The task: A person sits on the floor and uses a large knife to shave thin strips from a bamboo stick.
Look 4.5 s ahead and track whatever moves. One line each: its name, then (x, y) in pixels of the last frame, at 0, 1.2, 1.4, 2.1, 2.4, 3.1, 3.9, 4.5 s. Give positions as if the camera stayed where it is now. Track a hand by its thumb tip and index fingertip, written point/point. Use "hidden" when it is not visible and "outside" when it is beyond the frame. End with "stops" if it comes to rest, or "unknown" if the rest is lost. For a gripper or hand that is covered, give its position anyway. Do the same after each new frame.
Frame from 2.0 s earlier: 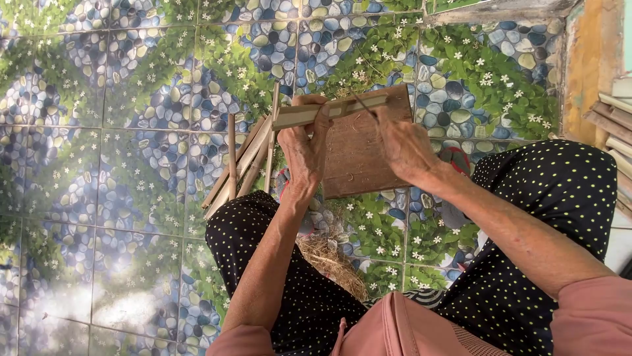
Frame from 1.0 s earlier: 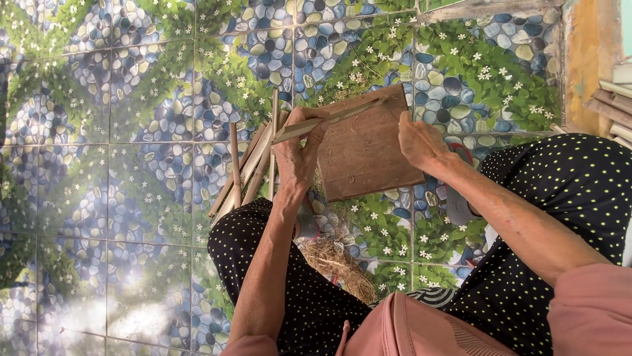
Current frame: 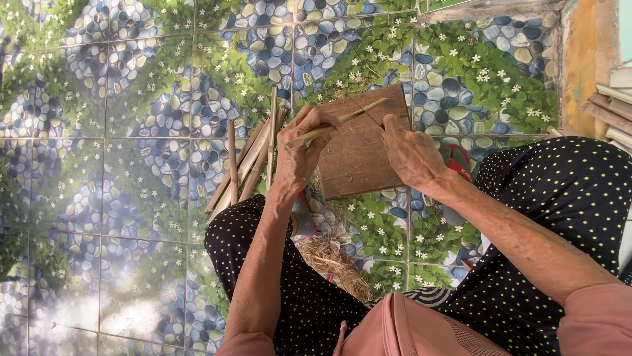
flat bamboo stick: (340, 121) (322, 113) (321, 115) (330, 124) (333, 123) (326, 123) (327, 119) (327, 117)
large knife with wooden handle: (387, 133) (404, 125) (393, 121) (379, 145) (380, 141) (400, 128) (378, 139) (379, 137)
left hand: (336, 126)/(339, 126) (317, 115)/(314, 108) (324, 117)/(318, 109) (326, 128)/(319, 120) (332, 126)/(324, 119) (323, 126)/(319, 118) (325, 121)/(311, 117) (326, 118)/(312, 116)
right hand: (386, 137)/(388, 137) (398, 126)/(400, 118) (395, 132)/(391, 120) (385, 160)/(379, 146) (382, 153)/(375, 138) (403, 140)/(400, 132) (377, 153)/(375, 140) (382, 154)/(382, 147)

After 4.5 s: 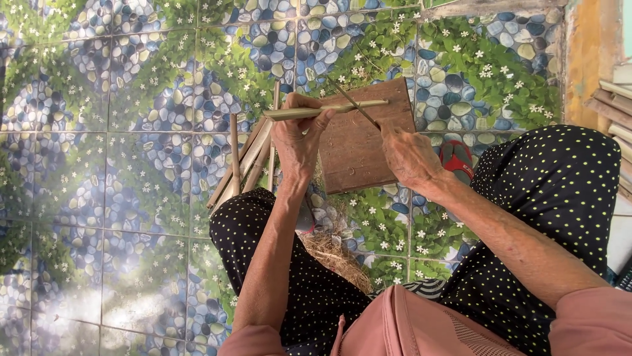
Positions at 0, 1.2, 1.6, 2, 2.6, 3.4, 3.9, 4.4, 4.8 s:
flat bamboo stick: (332, 109) (329, 109) (313, 99) (382, 82) (367, 81) (355, 89) (363, 88) (352, 93) (333, 101)
large knife with wooden handle: (383, 131) (407, 118) (419, 101) (510, 45) (424, 66) (389, 131) (388, 137) (401, 117) (441, 77)
left hand: (331, 109)/(318, 108) (333, 110)/(319, 109) (284, 92)/(286, 101) (296, 166)/(324, 94) (345, 131)/(346, 125) (338, 118)/(337, 115) (346, 116)/(346, 115) (329, 121)/(331, 119) (317, 123)/(315, 125)
right hand: (385, 148)/(386, 141) (406, 139)/(405, 115) (411, 87)/(401, 90) (499, 21)/(501, 33) (422, 57)/(402, 67) (375, 109)/(361, 100) (369, 119)/(359, 96) (385, 102)/(373, 77) (430, 63)/(419, 37)

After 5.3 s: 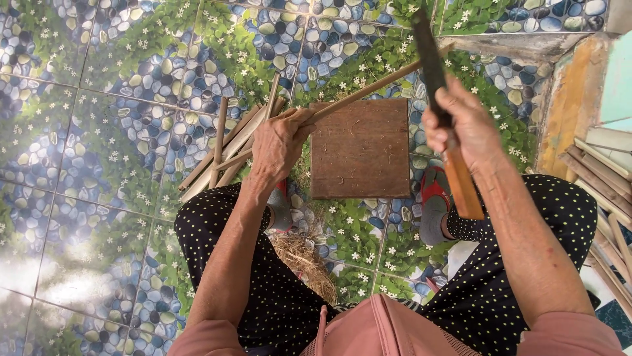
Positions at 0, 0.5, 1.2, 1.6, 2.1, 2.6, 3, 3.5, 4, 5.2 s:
flat bamboo stick: (336, 106) (347, 99) (354, 102) (357, 106) (358, 104) (344, 110) (357, 104) (357, 108) (346, 113) (331, 100)
large knife with wooden handle: (444, 117) (410, 136) (418, 125) (380, 167) (394, 149) (461, 102) (388, 162) (402, 142) (400, 148) (480, 97)
left hand: (315, 122)/(318, 115) (323, 122)/(325, 114) (327, 126)/(335, 108) (326, 129)/(331, 121) (328, 127)/(335, 112) (328, 148)/(336, 115) (334, 140)/(337, 119) (331, 139)/(338, 116) (325, 131)/(329, 122) (308, 122)/(306, 134)
right hand: (439, 89)/(431, 71) (402, 115)/(390, 94) (413, 107)/(403, 78) (366, 155)/(348, 132) (386, 135)/(369, 114) (455, 80)/(451, 49) (379, 146)/(363, 142) (394, 127)/(382, 119) (392, 127)/(385, 119) (483, 71)/(474, 73)

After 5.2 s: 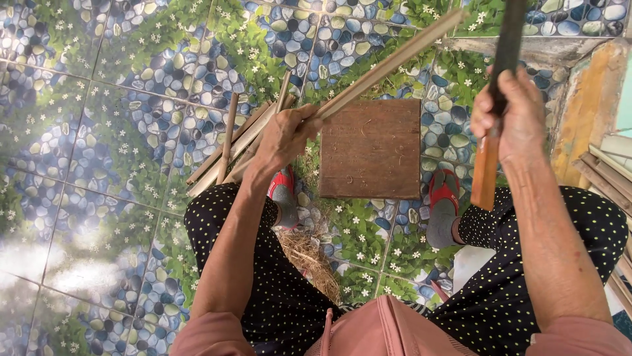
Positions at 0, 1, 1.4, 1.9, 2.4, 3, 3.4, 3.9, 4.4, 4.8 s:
flat bamboo stick: (346, 97) (375, 102) (361, 109) (371, 99) (371, 99) (363, 103) (357, 105) (325, 88) (291, 71) (364, 87)
large knife with wooden handle: (499, 99) (413, 146) (482, 101) (407, 154) (436, 129) (448, 123) (467, 111) (518, 97) (411, 148) (441, 116)
left hand: (322, 119)/(319, 131) (353, 122)/(354, 121) (341, 127)/(328, 142) (356, 117)/(357, 118) (352, 119)/(354, 121) (341, 123)/(340, 132) (337, 123)/(330, 137) (318, 106)/(317, 109) (325, 76)/(312, 59) (343, 94)/(362, 74)
right hand: (503, 72)/(493, 74) (406, 132)/(396, 98) (478, 79)/(475, 52) (399, 138)/(385, 109) (430, 111)/(420, 80) (439, 107)/(429, 74) (462, 93)/(454, 57) (519, 64)/(536, 29) (401, 133)/(381, 110) (438, 95)/(433, 71)

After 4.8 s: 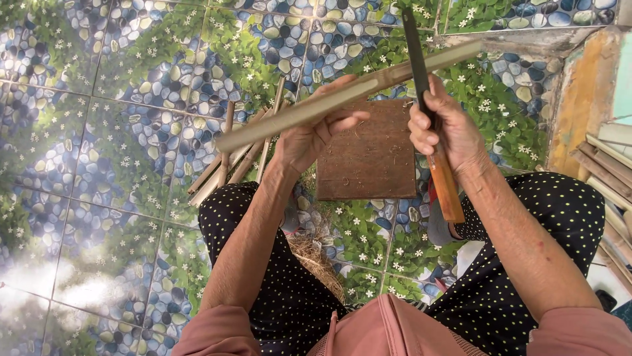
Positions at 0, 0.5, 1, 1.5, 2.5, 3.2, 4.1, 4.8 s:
flat bamboo stick: (351, 93) (397, 85) (402, 85) (399, 84) (400, 82) (395, 83) (381, 78) (379, 95)
large knife with wooden handle: (430, 117) (442, 117) (408, 144) (443, 113) (411, 138) (418, 132) (488, 95) (407, 142)
left hand: (330, 101)/(349, 80) (348, 131)/(337, 139) (352, 130)/(341, 133) (353, 125)/(338, 131) (351, 124)/(337, 130) (347, 122)/(331, 127) (333, 124)/(321, 125) (340, 133)/(337, 115)
right hand: (425, 97)/(420, 73) (438, 95)/(430, 79) (402, 126)/(390, 130) (437, 90)/(426, 102) (402, 118)/(394, 131) (411, 112)/(403, 122) (493, 63)/(473, 56) (396, 123)/(388, 99)

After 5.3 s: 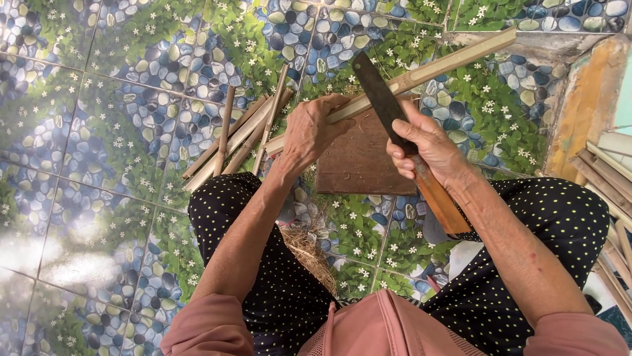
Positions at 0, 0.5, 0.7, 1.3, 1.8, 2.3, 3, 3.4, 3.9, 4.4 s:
flat bamboo stick: (391, 88) (386, 87) (386, 86) (382, 86) (380, 86) (360, 78) (363, 89) (357, 73) (372, 87) (374, 87)
large knife with wooden handle: (407, 146) (435, 126) (413, 137) (416, 134) (431, 127) (492, 99) (492, 101) (443, 122) (407, 146) (428, 130)
left hand: (350, 126)/(349, 104) (346, 124)/(344, 103) (346, 123)/(346, 104) (343, 123)/(346, 98) (341, 118)/(343, 93) (323, 115)/(319, 92) (328, 120)/(327, 95) (326, 103)/(329, 90) (344, 110)/(346, 104) (346, 112)/(345, 111)
right hand: (394, 123)/(385, 99) (427, 98)/(415, 89) (405, 115)/(397, 92) (404, 112)/(399, 81) (420, 106)/(412, 77) (486, 70)/(481, 39) (488, 75)/(489, 42) (437, 99)/(424, 72) (394, 127)/(382, 100) (421, 111)/(410, 91)

